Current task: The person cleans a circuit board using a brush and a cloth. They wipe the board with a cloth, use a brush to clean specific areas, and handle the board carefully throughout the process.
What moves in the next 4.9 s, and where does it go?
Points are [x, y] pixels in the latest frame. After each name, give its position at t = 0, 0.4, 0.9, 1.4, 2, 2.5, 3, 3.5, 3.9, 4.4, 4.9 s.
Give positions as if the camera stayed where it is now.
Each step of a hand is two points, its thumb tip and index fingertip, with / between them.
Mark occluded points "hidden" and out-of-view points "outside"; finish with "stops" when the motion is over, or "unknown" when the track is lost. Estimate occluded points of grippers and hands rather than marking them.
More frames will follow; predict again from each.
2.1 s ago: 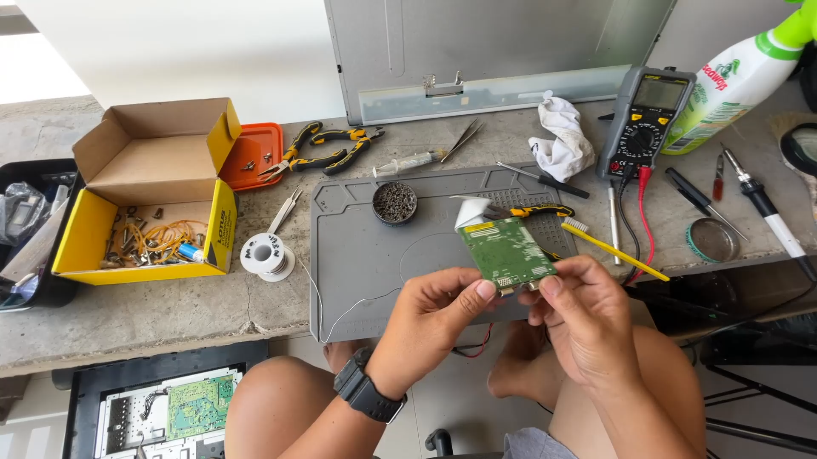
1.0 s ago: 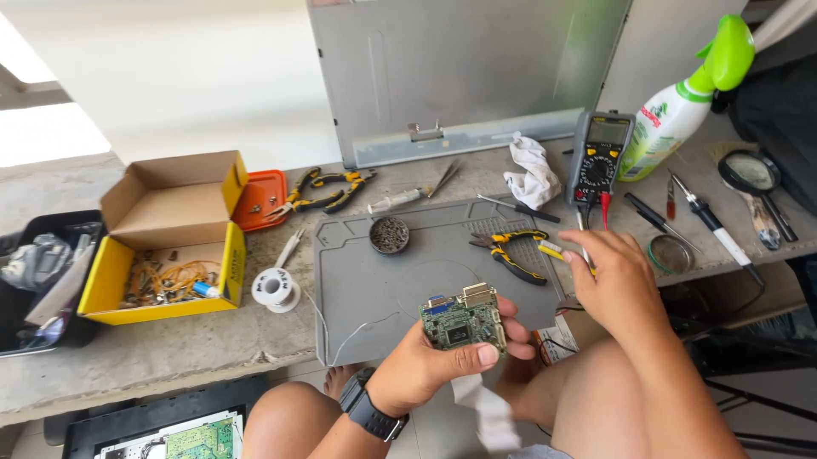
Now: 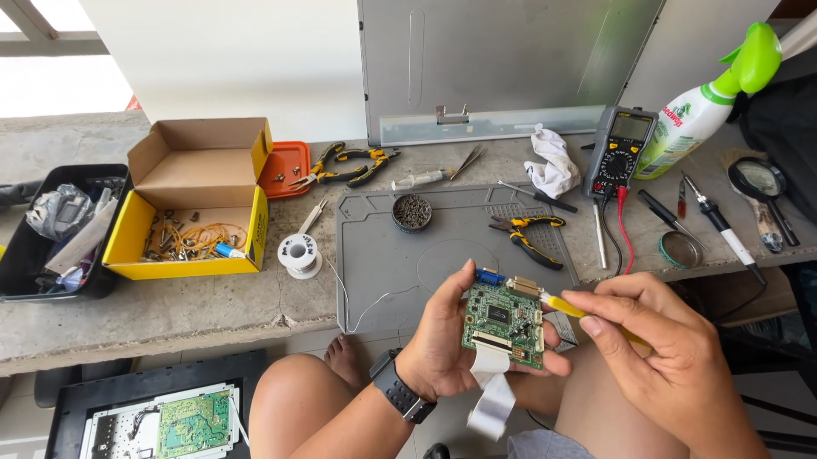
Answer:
small green circuit board with ribbon cable: [503, 320] [516, 334] [508, 331] [502, 335] [492, 326] [495, 334] [491, 329] [495, 310] [517, 313] [498, 267] [490, 255]
yellow toothbrush: [595, 319] [520, 305] [523, 300] [521, 314] [556, 328] [600, 364] [591, 356] [594, 337] [612, 294] [567, 306] [503, 308]
left hand: [476, 262]/[552, 306] [482, 272]/[527, 311] [476, 271]/[540, 322] [480, 268]/[535, 360] [457, 265]/[551, 311] [462, 285]/[559, 305] [458, 280]/[553, 301] [449, 288]/[513, 246] [465, 300]/[526, 260] [468, 274]/[496, 247] [457, 266]/[484, 252]
right hand: [590, 322]/[571, 293] [541, 312]/[521, 305] [556, 314]/[530, 300] [542, 330]/[527, 313] [579, 343]/[559, 316] [568, 356]/[572, 336] [557, 347]/[558, 331] [555, 325]/[554, 300] [566, 299]/[562, 288] [579, 335]/[580, 280] [518, 324]/[506, 313]

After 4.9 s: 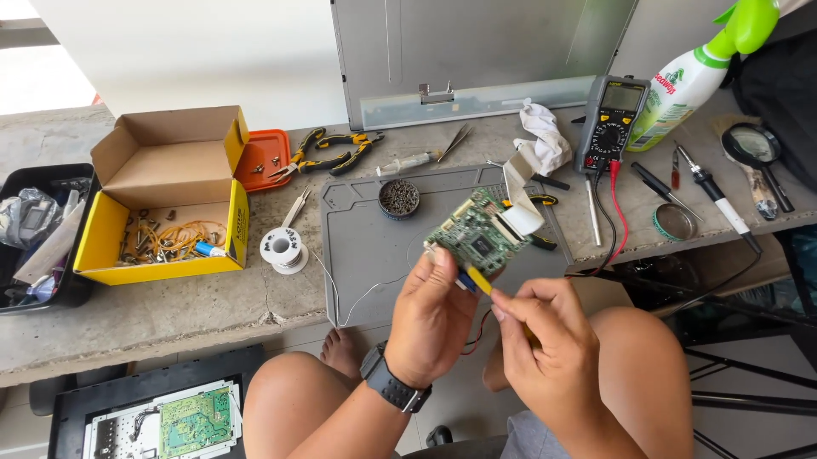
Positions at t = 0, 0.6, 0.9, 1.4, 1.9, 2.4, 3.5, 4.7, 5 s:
small green circuit board with ribbon cable: [477, 238] [453, 228] [464, 230] [433, 217] [452, 232] [515, 261] [525, 268] [524, 265] [524, 257]
yellow toothbrush: [493, 292] [500, 292] [479, 281] [491, 291] [578, 284] [600, 307] [607, 337] [607, 332] [607, 319]
left hand: [444, 252]/[472, 235] [420, 241]/[444, 212] [429, 243]/[455, 221] [398, 234]/[421, 202] [413, 236]/[443, 201] [492, 283]/[510, 252] [510, 293]/[519, 260] [508, 289]/[514, 257] [506, 288]/[510, 256]
right hand: [509, 307]/[496, 297] [519, 310]/[509, 304] [501, 299]/[488, 291] [510, 306]/[497, 299] [533, 289]/[552, 248] [554, 274]/[576, 251] [559, 300]/[594, 289] [558, 295]/[589, 289] [561, 283]/[587, 275]

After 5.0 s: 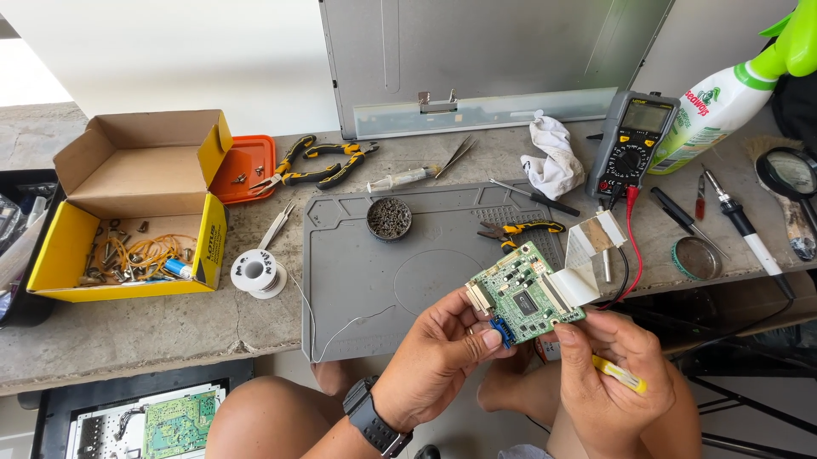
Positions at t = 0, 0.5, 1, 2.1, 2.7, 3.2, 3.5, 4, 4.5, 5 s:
small green circuit board with ribbon cable: [525, 296] [519, 290] [515, 289] [512, 284] [494, 271] [489, 271] [510, 291] [514, 296] [514, 302] [464, 307]
yellow toothbrush: [615, 374] [615, 354] [612, 352] [603, 341] [549, 352] [603, 342] [601, 329] [615, 321] [617, 315] [576, 285]
left hand: [501, 334]/[509, 294] [498, 337]/[498, 300] [497, 338]/[496, 299] [498, 332]/[492, 299] [491, 322]/[477, 291] [478, 317]/[472, 282] [493, 332]/[490, 292] [498, 337]/[494, 304] [509, 348]/[500, 311] [471, 313]/[473, 295]
right hand: [566, 326]/[595, 319] [564, 315]/[583, 301] [562, 314]/[577, 299] [556, 308]/[572, 294] [510, 335]/[521, 305] [563, 309]/[569, 291] [564, 316]/[567, 284] [558, 300]/[551, 284] [571, 296]/[551, 279] [543, 281]/[551, 247]

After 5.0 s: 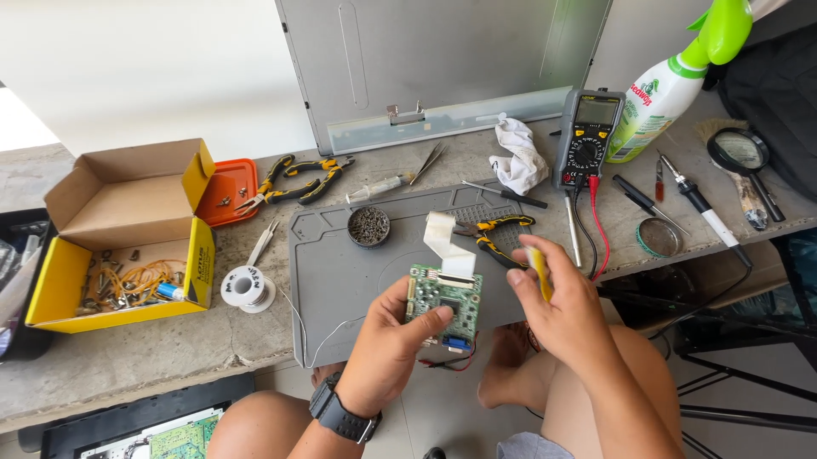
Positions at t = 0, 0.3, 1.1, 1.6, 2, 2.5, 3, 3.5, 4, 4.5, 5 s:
small green circuit board with ribbon cable: [443, 306] [428, 301] [434, 305] [439, 313] [440, 315] [440, 316] [448, 315] [450, 319] [411, 307] [420, 309] [436, 310]
yellow toothbrush: [541, 274] [459, 256] [480, 262] stops
left hand: [449, 310]/[450, 293] [436, 304]/[432, 281] [441, 310]/[448, 287] [441, 322]/[455, 293] [440, 324]/[456, 297] [442, 324]/[458, 298] [453, 316]/[451, 295] [449, 320]/[463, 292] [420, 295]/[416, 276] [427, 298]/[425, 280] [442, 297]/[437, 286]
right hand: [517, 274]/[522, 242] [466, 262]/[455, 251] [474, 280]/[470, 277] [484, 292]/[480, 292] [482, 297]/[482, 296] [481, 295]/[482, 298] [490, 283]/[487, 278] [490, 292]/[492, 284] [573, 219]/[564, 210] [525, 230]/[511, 226] [463, 188]/[451, 185]

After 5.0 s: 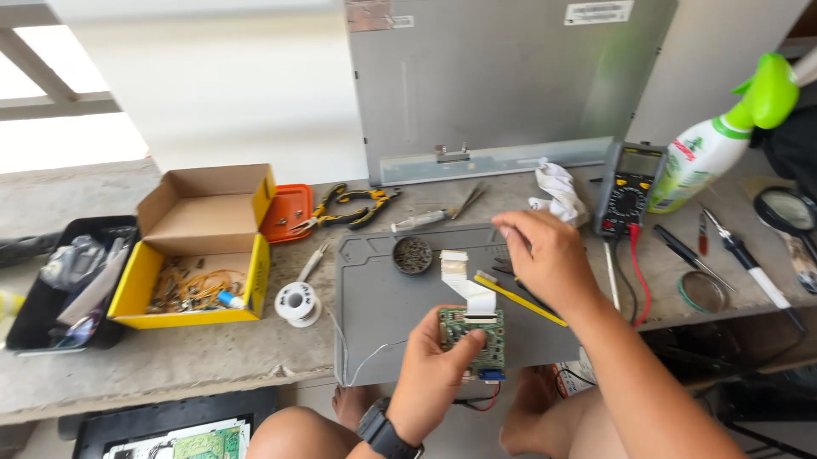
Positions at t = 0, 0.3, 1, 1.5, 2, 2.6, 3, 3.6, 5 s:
small green circuit board with ribbon cable: [472, 343] [471, 337] [476, 343] [464, 323] [461, 313] hidden hidden [507, 330] [507, 330]
white cloth: [559, 193] [559, 193] [559, 193] [559, 193] [552, 191] [549, 219] [566, 217] [558, 221] [543, 229]
silver tweezers: [313, 263] [313, 263] [312, 244] [614, 241] [556, 202] [586, 224] [583, 222] hidden hidden
left hand: [481, 331]/[476, 320] [484, 325]/[476, 317] [489, 341]/[479, 335] [466, 324]/[451, 286] [450, 299]/[435, 275] [549, 231]/[540, 197] [567, 218]/[563, 208] [561, 209]/[552, 216] [549, 217]/[542, 223]
right hand: [508, 227]/[495, 223] [416, 221]/[403, 222] [351, 241]/[328, 245] [624, 246]/[635, 247] [555, 217]/[551, 203] [570, 222]/[567, 204] [582, 226]/[569, 216] [567, 232]/[552, 223] [559, 240]/[561, 230]

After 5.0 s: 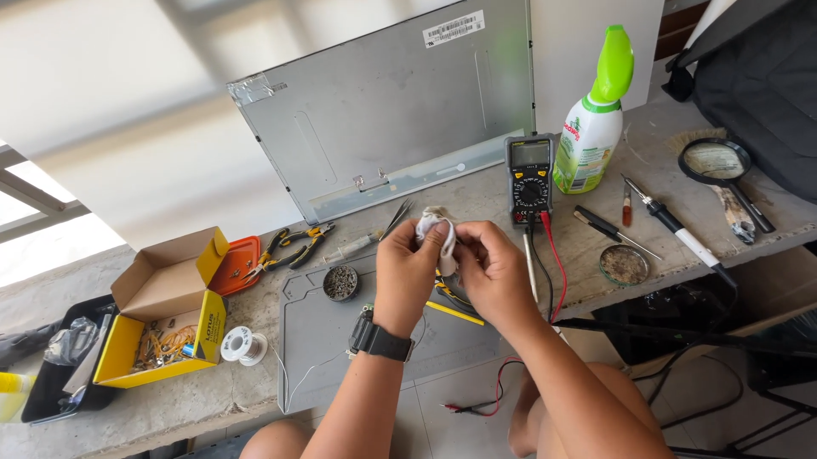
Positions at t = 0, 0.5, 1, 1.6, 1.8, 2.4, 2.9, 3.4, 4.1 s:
white cloth: [438, 237] [408, 194] [464, 193] [464, 193] [464, 193] [464, 193] [464, 193] [464, 193] [469, 185]
silver tweezers: hidden [503, 210] [502, 215] hidden hidden hidden hidden [439, 263] [487, 213]
left hand: [443, 224]/[443, 230] [410, 188]/[406, 187] [484, 277]/[488, 277] [423, 273]/[430, 254] [405, 275]/[409, 254] [404, 272]/[400, 270] [423, 273]/[427, 271] [418, 254]/[423, 257] [454, 199]/[451, 193]
right hand: [457, 243]/[454, 234] [505, 219]/[511, 206] [509, 217]/[504, 209] [420, 256]/[420, 251] [399, 270]/[401, 271] [405, 274]/[411, 269] [434, 277]/[436, 269] [444, 264]/[447, 256] [495, 221]/[492, 208]

